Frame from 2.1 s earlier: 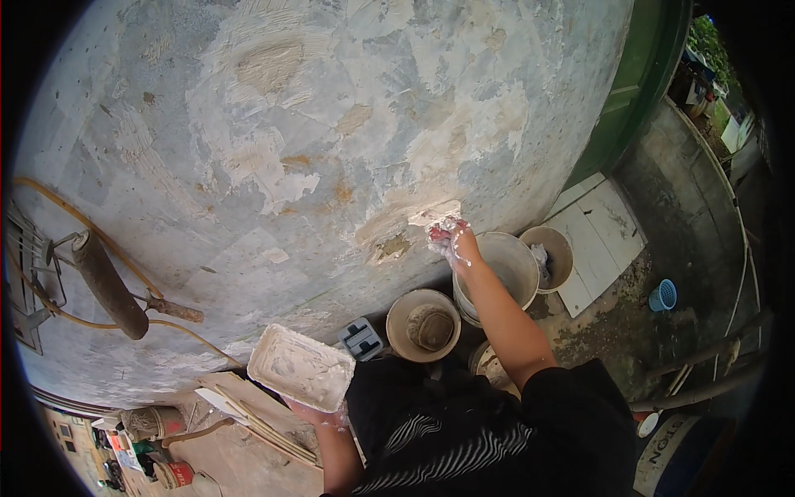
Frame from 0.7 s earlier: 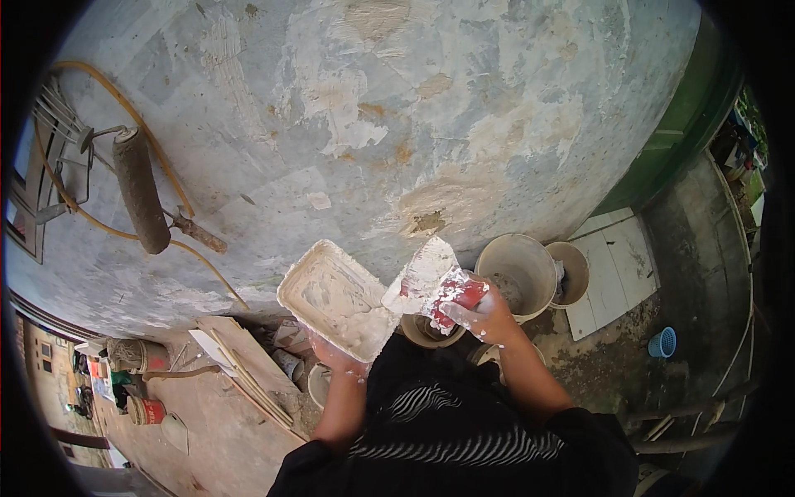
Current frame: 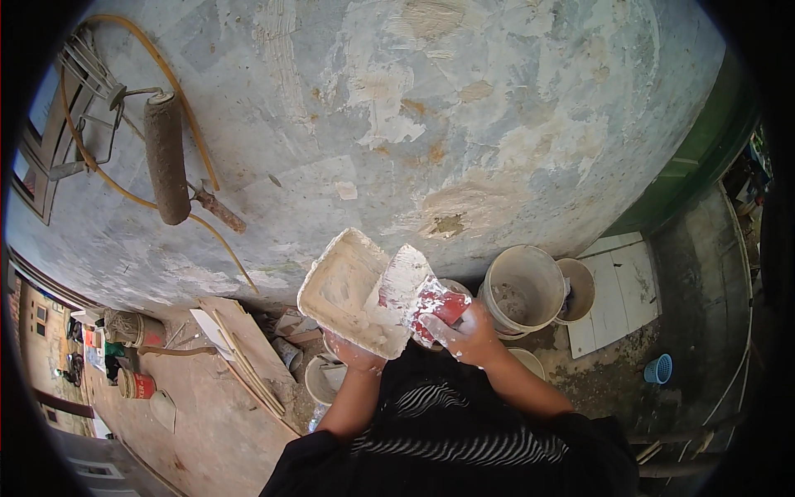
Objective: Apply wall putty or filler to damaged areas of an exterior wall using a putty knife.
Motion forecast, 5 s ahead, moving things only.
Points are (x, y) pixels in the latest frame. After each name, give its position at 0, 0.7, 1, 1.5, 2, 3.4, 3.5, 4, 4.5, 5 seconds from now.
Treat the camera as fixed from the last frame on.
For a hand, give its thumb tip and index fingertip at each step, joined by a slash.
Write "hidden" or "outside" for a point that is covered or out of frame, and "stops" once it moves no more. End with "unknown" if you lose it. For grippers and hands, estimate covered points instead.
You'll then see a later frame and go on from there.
white rectangular putty tray: (353, 293) (353, 285) (356, 284) (348, 294) (328, 311) (317, 314) (306, 316) (299, 314) (303, 312) (307, 307)
red-handled putty knife: (420, 292) (409, 290) (408, 294) (482, 251) (481, 230) (486, 217) (486, 223) (485, 219) (477, 231) (475, 233)
left hand: (373, 317)/(337, 290) (317, 317)/(338, 279) (327, 314)/(343, 278) (313, 313)/(331, 278) (293, 331)/(307, 299) (286, 334)/(296, 303) (281, 336)/(291, 305) (276, 332)/(285, 302) (277, 328)/(288, 298) (281, 329)/(293, 297)
right hand: (430, 324)/(426, 305) (418, 313)/(415, 301) (423, 308)/(415, 297) (490, 261)/(485, 257) (486, 231)/(480, 229) (492, 208)/(484, 207) (494, 219)/(487, 220) (491, 213)/(484, 211) (484, 228)/(476, 226) (484, 227)/(479, 226)

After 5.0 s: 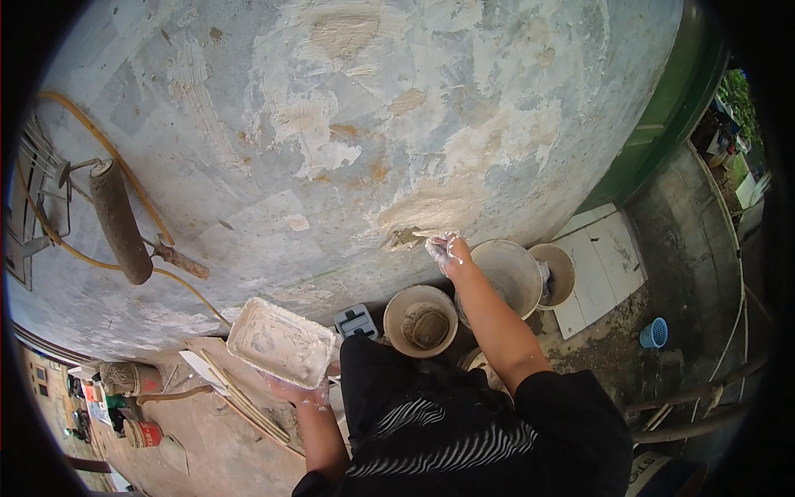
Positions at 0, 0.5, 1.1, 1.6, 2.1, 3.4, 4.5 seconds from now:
white rectangular putty tray: (281, 342) (284, 343) (283, 348) (279, 351) (276, 352) hidden (304, 322)
red-handled putty knife: (440, 239) (447, 233) (449, 224) (445, 224) (444, 228) (450, 214) (394, 295)
right hand: (448, 232)/(442, 231) (452, 226)/(446, 225) (456, 214)/(447, 216) (452, 211)/(442, 212) (452, 216)/(439, 215) (461, 212)/(453, 215) (414, 313)/(409, 298)

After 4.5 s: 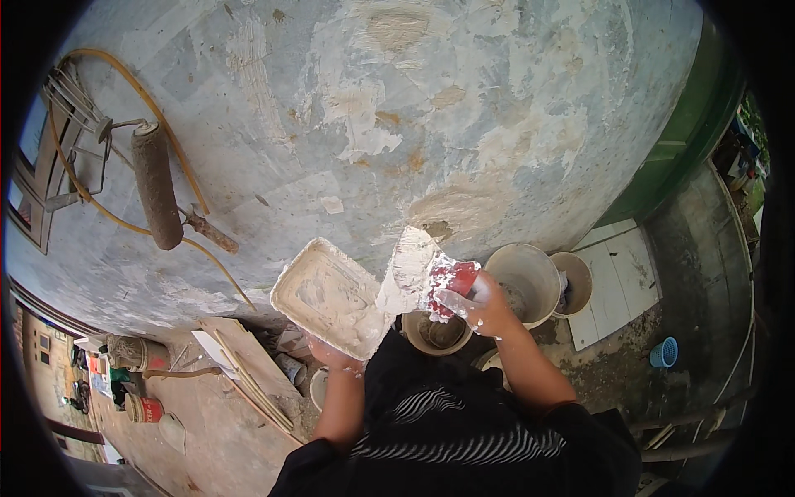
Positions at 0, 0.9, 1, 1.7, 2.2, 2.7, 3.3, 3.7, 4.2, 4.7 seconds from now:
white rectangular putty tray: (333, 298) (326, 298) (325, 299) (346, 296) (329, 280) (333, 278) (353, 298) (329, 318) (317, 325) (321, 319)
red-handled putty knife: (425, 276) (392, 313) (390, 315) (414, 286) (407, 301) (416, 291) (446, 264) (459, 257) (443, 230) (446, 241)
left hand: (302, 323)/(316, 286) (302, 325)/(313, 289) (299, 327)/(308, 289) (315, 319)/(328, 288) (306, 310)/(312, 277) (304, 305)/(315, 272) (313, 318)/(333, 285) (296, 341)/(308, 305) (286, 349)/(297, 316) (286, 347)/(299, 311)
right hand: (442, 295)/(439, 281) (407, 328)/(400, 318) (407, 329)/(398, 319) (425, 302)/(417, 292) (418, 303)/(411, 298) (431, 295)/(422, 287) (462, 268)/(455, 265) (467, 260)/(458, 257) (450, 223)/(440, 222) (454, 235)/(446, 236)

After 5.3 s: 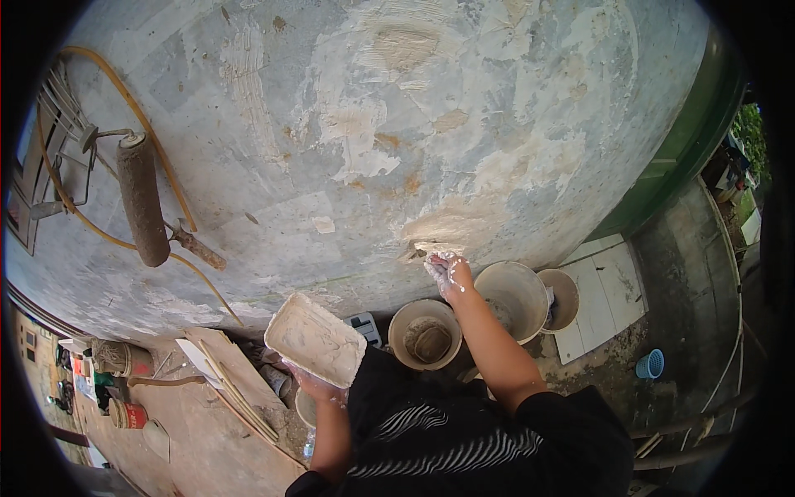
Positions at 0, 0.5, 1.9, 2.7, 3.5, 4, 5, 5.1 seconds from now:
red-handled putty knife: (440, 253) (434, 243) (448, 267) (463, 247) (459, 245) (456, 258) (469, 261) (455, 266)
right hand: (443, 256)/(438, 253) (435, 247)/(433, 242) (457, 263)/(450, 262) (470, 246)/(461, 244) (471, 243)/(462, 241) (467, 258)/(459, 257) (475, 259)/(471, 258) (463, 261)/(458, 262)

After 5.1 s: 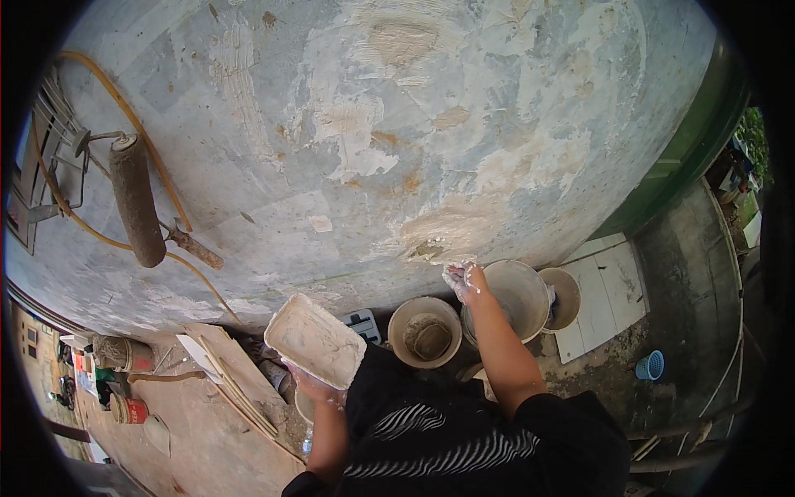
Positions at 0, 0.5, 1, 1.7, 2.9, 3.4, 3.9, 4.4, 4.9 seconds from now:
white rectangular putty tray: (316, 342) (316, 341) (315, 342) (319, 339) (331, 329) (327, 330) (329, 323) (328, 319) (330, 328)
red-handled putty knife: (456, 265) (468, 239) (452, 247) (453, 251) (414, 326) (403, 327) (401, 331) (393, 335) (466, 277)
left hand: (280, 363)/(293, 330) (283, 359)/(295, 328) (284, 360)/(293, 331) (286, 359)/(298, 328) (295, 354)/(310, 316) (294, 358)/(306, 318) (298, 353)/(312, 315) stops
right hand: (464, 260)/(459, 260) (473, 244)/(471, 245) (459, 242)/(452, 241) (456, 248)/(451, 245) (437, 341)/(436, 329) (422, 344)/(422, 332) (418, 340)/(413, 328) (413, 337)/(402, 330) (470, 286)/(462, 281)

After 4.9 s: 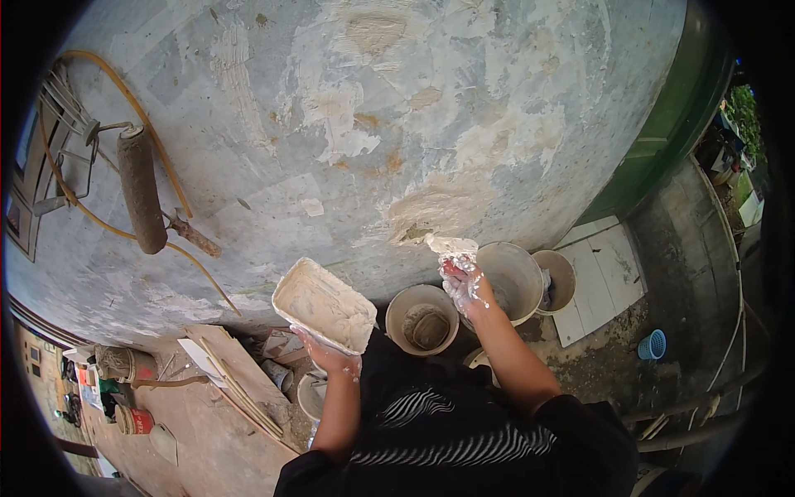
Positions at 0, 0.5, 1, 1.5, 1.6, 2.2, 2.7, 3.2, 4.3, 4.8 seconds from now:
white rectangular putty tray: (324, 306) (310, 324) (308, 327) (307, 331) (307, 331) (305, 331) (304, 327) (307, 321) hidden hidden
red-handled putty knife: (455, 253) (447, 249) (443, 236) (449, 234) (447, 238) (442, 218) (451, 232) (452, 226) (453, 229) (453, 245)
left hand: (294, 329)/(306, 298) (280, 348)/(292, 315) (279, 352)/(287, 319) (278, 356)/(285, 324) unknown
right hand: (459, 262)/(451, 258) (450, 253)/(446, 249) (444, 234)/(438, 232) (457, 228)/(447, 229) (454, 234)/(446, 234) (454, 220)/(443, 219) (458, 227)/(450, 228) (460, 221)/(451, 222) (458, 220)/(450, 221) (461, 238)/(451, 239)

